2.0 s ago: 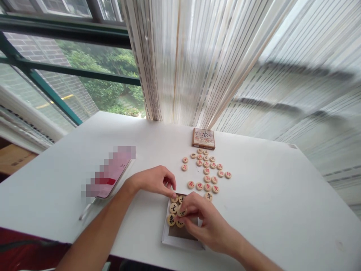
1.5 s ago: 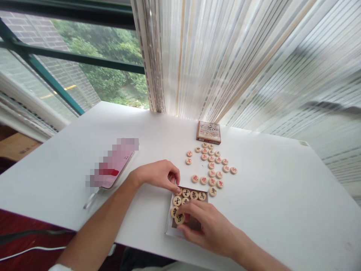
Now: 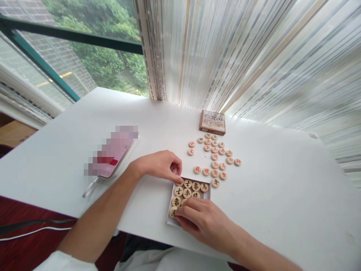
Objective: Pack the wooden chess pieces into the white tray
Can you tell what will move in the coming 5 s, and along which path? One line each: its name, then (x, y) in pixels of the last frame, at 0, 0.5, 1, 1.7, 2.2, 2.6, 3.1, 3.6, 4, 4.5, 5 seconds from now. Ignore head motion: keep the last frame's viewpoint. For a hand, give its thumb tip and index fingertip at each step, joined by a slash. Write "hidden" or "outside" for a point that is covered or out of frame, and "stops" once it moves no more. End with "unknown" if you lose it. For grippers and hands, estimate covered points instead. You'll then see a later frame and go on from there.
round wooden chess piece with black character: (200, 140) (200, 140) (200, 140) (200, 140) (200, 140) (200, 140) (200, 140) (201, 139) (201, 138) (226, 146) (227, 154)
left hand: (182, 183)/(178, 178) (182, 183)/(178, 178) (182, 183)/(178, 178) (187, 146)/(186, 148) (187, 149)/(191, 145) (189, 152)/(194, 146) (193, 148)/(196, 143) (204, 141)/(205, 137) (203, 140)/(206, 138) (231, 152)/(234, 146) (234, 161)/(237, 155)
right hand: (179, 217)/(175, 219) (179, 221)/(173, 220) (188, 209)/(182, 208) (240, 152)/(235, 151) (246, 149)/(241, 146) (236, 153)/(231, 149) (238, 153)/(232, 147) (251, 149)/(243, 147) (249, 148)/(242, 147) (238, 152)/(231, 151) (237, 155)/(234, 154)

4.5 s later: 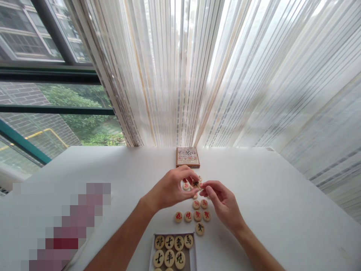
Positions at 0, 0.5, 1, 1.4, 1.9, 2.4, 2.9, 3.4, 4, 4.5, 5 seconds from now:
round wooden chess piece with black character: (196, 184) (200, 191) (198, 192) (195, 195) (194, 197) (191, 201) (186, 214) (184, 215) (187, 217) (187, 222) (186, 238)
left hand: (199, 191)/(200, 184) (204, 199)/(206, 191) (200, 200)/(202, 192) (196, 201)/(199, 194) (191, 200)/(196, 197) (189, 205)/(192, 200) (182, 220)/(186, 212) (179, 220)/(183, 211) (180, 226)/(178, 217) (175, 237)/(173, 236) (168, 247)/(167, 235)
right hand: (207, 188)/(203, 187) (205, 192)/(204, 190) (202, 196)/(200, 190) (199, 200)/(198, 193) (197, 202)/(196, 196) (194, 206)/(193, 199) (188, 219)/(188, 212) (190, 219)/(182, 221) (192, 219)/(186, 218) (189, 225)/(187, 227) (194, 242)/(184, 241)

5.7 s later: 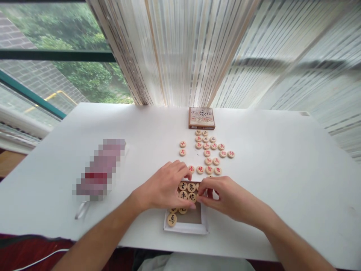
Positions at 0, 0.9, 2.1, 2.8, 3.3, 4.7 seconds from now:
round wooden chess piece with black character: (211, 180) (211, 180) (211, 180) (211, 180) (210, 181) (197, 175)
left hand: (194, 208)/(190, 183) (195, 205)/(192, 186) (186, 170)/(181, 173) (183, 166)/(181, 167) (183, 167)/(181, 168) (192, 181)/(194, 173)
right hand: (200, 198)/(202, 202) (202, 195)/(204, 199) (218, 159)/(212, 158) (216, 182)/(211, 180) (217, 187)/(206, 183) (197, 183)/(197, 172)

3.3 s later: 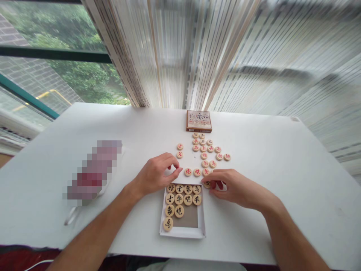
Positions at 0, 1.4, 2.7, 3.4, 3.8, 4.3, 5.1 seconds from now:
round wooden chess piece with black character: (207, 184) (194, 177) (190, 176) (190, 178) (190, 180) (190, 178) (191, 176)
left hand: (180, 169)/(178, 170) (189, 183)/(191, 175) (187, 181)/(189, 172) (188, 185)/(191, 174) (186, 181)/(189, 178) (186, 185)/(189, 176) (188, 181)/(191, 171)
right hand: (214, 189)/(203, 186) (194, 185)/(194, 174) (195, 181)/(192, 174) (195, 184)/(192, 177) (196, 183)/(193, 181) (196, 184)/(194, 180) (195, 182)/(191, 173)

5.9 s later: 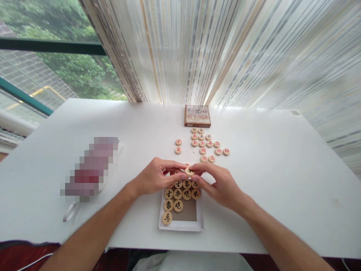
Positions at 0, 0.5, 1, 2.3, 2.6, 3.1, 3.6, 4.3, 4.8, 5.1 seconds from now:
round wooden chess piece with black character: (190, 171) (189, 171) (189, 173) (195, 178) (190, 193) (183, 209) (186, 208) stops
left hand: (186, 177)/(190, 168) (186, 174)/(188, 169) (186, 178)/(189, 171) (182, 201)/(186, 179) (180, 207)/(183, 183) (177, 206)/(183, 183) (177, 204)/(185, 182) (178, 204)/(183, 183) (176, 216)/(185, 183) (172, 217)/(185, 183)
right hand: (193, 178)/(190, 171) (194, 176)/(189, 170) (191, 181)/(190, 176) (198, 180)/(190, 179) (193, 194)/(189, 196) (192, 209)/(189, 213) (192, 208)/(190, 212) (186, 210)/(192, 212) (186, 214)/(194, 212) (186, 213)/(193, 212)

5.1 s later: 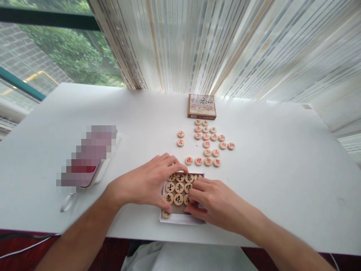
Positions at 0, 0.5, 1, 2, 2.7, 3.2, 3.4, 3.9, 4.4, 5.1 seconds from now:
round wooden chess piece with black character: (198, 122) (198, 122) (198, 122) (198, 121) (184, 121) (211, 141) (204, 156) (200, 160) (199, 156) (199, 156)
left hand: (173, 211)/(187, 177) (182, 171)/(180, 163) (178, 144)/(176, 145) (190, 125)/(201, 125) (186, 124)/(188, 124) (210, 148)/(218, 140) (202, 163)/(210, 154) (197, 166)/(202, 156) (193, 163)/(202, 151) (193, 161)/(198, 152)
right hand: (187, 207)/(195, 207) (198, 178)/(204, 183) (235, 133)/(231, 134) (243, 128)/(235, 130) (237, 134)/(231, 136) (221, 147)/(219, 142) (212, 156)/(215, 160) (207, 161)/(206, 160) (203, 163)/(201, 154) (202, 161)/(200, 152)

